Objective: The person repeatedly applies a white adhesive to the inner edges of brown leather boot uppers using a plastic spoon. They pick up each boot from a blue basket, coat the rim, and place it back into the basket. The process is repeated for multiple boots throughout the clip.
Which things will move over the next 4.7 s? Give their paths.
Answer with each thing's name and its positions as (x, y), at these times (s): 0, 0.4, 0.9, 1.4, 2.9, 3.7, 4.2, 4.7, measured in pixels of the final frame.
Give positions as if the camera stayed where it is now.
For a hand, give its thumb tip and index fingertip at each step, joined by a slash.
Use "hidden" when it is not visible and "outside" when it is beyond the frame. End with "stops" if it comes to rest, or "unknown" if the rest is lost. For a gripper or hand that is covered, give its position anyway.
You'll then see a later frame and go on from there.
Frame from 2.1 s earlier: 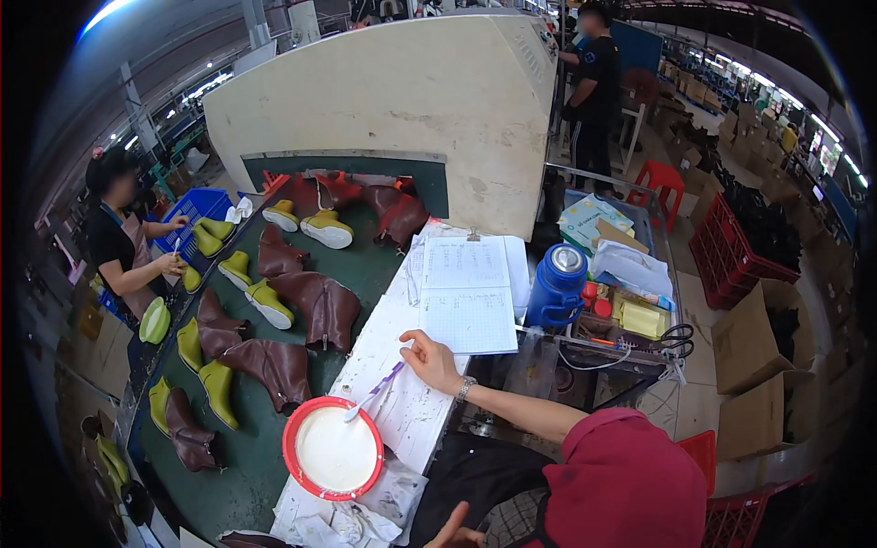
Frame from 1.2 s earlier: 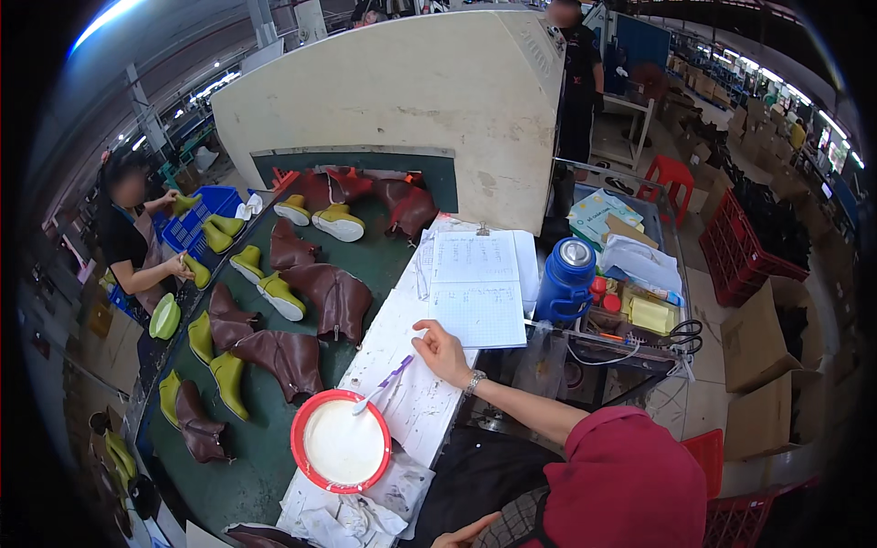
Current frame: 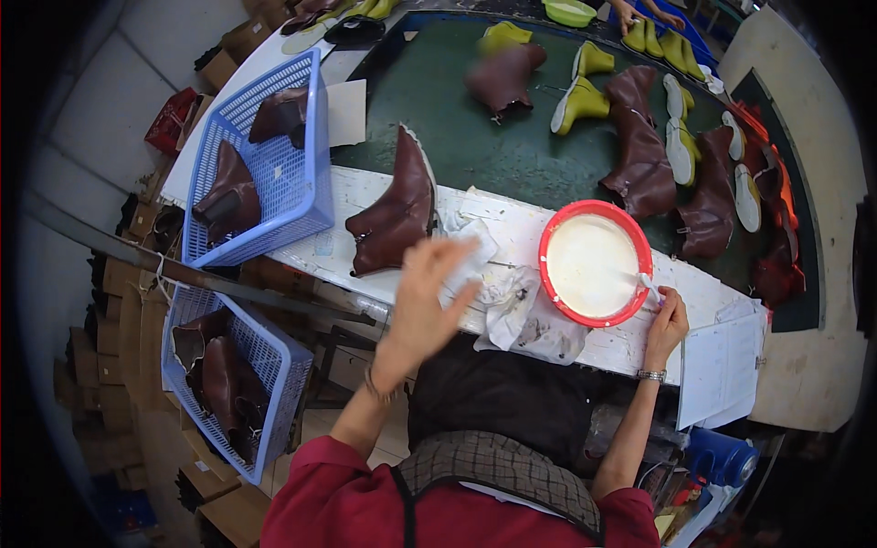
purple and white toothbrush: (654, 289) (671, 291) (637, 291) (646, 308) (646, 308) (646, 308) (635, 298) (634, 292)
brown leather boot upper: (396, 212) (409, 206) (400, 215) (393, 207) (394, 212) (394, 210) (384, 210) (434, 256)
left hand: (477, 289)/(471, 244) (442, 210)/(389, 160) (426, 211)/(396, 161) (410, 204)/(383, 156) (414, 214)/(383, 163) (416, 211)/(384, 161) (395, 199)/(376, 155) (436, 261)/(436, 213)
right hand: (672, 294)/(664, 290) (683, 297)/(674, 288) (660, 297)/(653, 300) (704, 274)/(728, 277) (694, 292)/(703, 286) (690, 273)/(700, 255) (660, 294)/(673, 272) (644, 304)/(648, 297)

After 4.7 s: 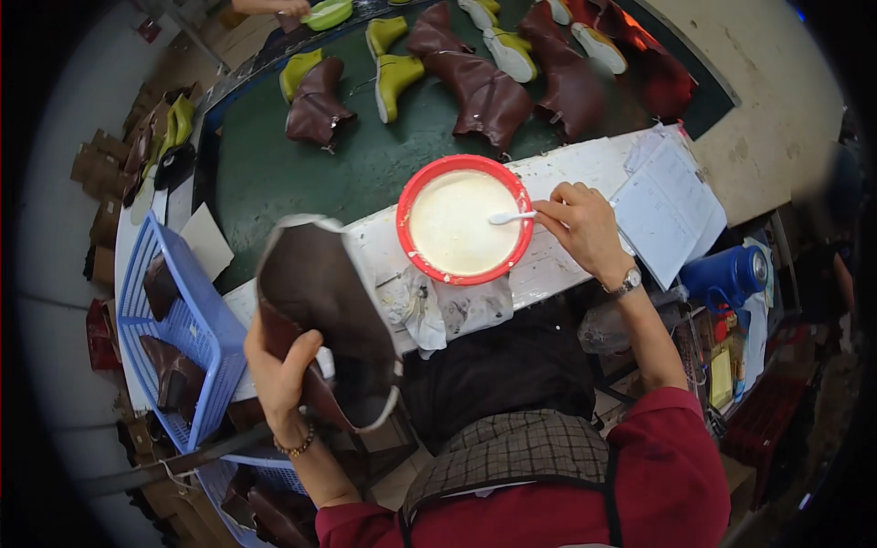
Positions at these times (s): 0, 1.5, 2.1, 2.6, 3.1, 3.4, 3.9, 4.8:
purple and white toothbrush: (523, 215) (551, 212) stops
brown leather boot upper: (323, 322) (286, 316) (291, 315) stops
left hand: (320, 329)/(297, 289) (273, 308)/(239, 294) (281, 319)/(250, 300) (279, 320)/(249, 304) (537, 350)/(539, 337) (548, 349)/(557, 323) (538, 351)/(537, 318) (479, 305)/(501, 278)
right hand: (541, 218)/(541, 209) (568, 299)/(581, 291) (552, 329)/(560, 324) (573, 317)/(574, 311) (582, 310)/(579, 308) (604, 278)/(602, 290) (595, 291)/(593, 289) (511, 281)/(510, 318)

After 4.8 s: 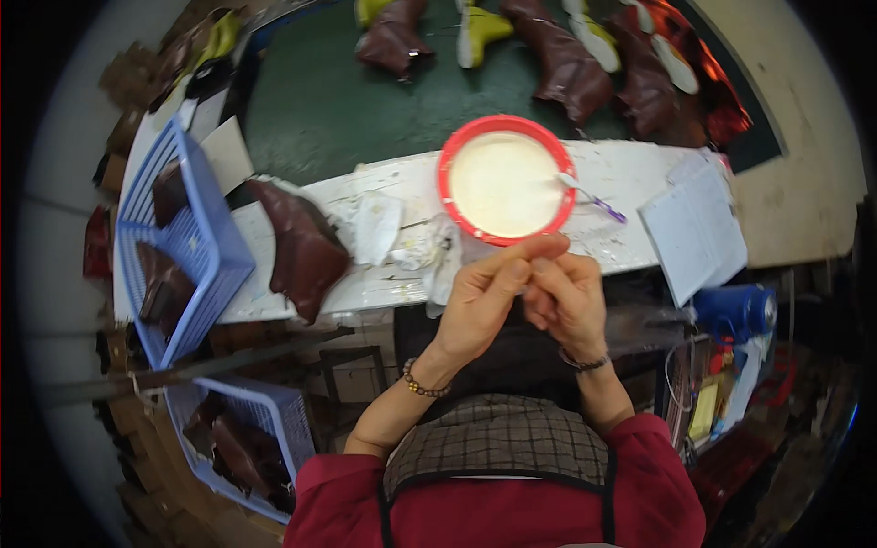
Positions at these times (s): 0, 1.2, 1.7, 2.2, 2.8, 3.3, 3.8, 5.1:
purple and white toothbrush: (592, 197) (563, 192) (538, 196) (505, 245) (543, 169) (499, 159) (423, 177) (611, 143)
brown leather boot upper: (302, 249) (413, 212) (416, 171) (398, 128) (368, 223) (412, 247) (483, 273) (412, 99)
left hand: (515, 265)/(541, 243) (399, 294)/(361, 219) (431, 259)/(348, 189) (400, 190)/(359, 155) (317, 307)/(323, 239) (329, 314)/(352, 244) (365, 333)/(424, 270) (227, 423)/(202, 420)
right hand: (549, 250)/(538, 288) (576, 202)/(576, 192) (552, 207)/(554, 189) (530, 253)/(531, 238) (564, 176)/(566, 163) (531, 163)/(528, 151) (469, 162)/(462, 147) (609, 158)/(602, 154)

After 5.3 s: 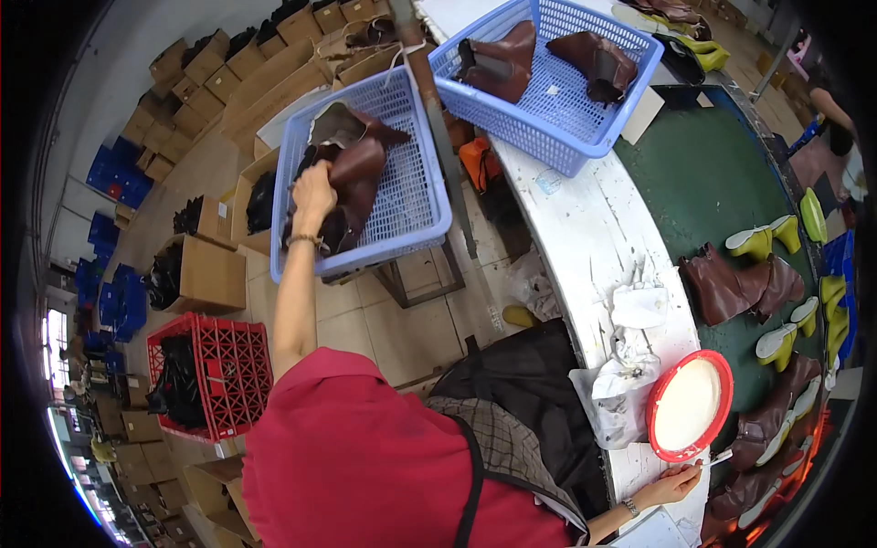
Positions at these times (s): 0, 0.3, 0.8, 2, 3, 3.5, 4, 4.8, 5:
purple and white toothbrush: (710, 463) (709, 468) (712, 465) (683, 462) (694, 425) (679, 454) (685, 454) (709, 445) (741, 426)
brown leather boot upper: (351, 178) (340, 135) (512, 404) (637, 361) (705, 371) (672, 262) (668, 250) (689, 375) (677, 383)
left hand: (321, 184)/(324, 163) (309, 115)/(310, 99) (542, 397)/(561, 395) (656, 354)/(667, 334) (703, 350)/(710, 330) (624, 277)/(662, 202) (607, 269)/(651, 201) (598, 374)/(682, 311) (590, 371)/(670, 310)
right hand: (699, 465)/(697, 457) (700, 467)/(700, 459) (704, 470)/(704, 459) (680, 470)/(688, 469) (694, 439)/(702, 437) (678, 465)/(681, 467) (681, 466)/(683, 469) (705, 457)/(710, 453) (731, 442)/(739, 437)

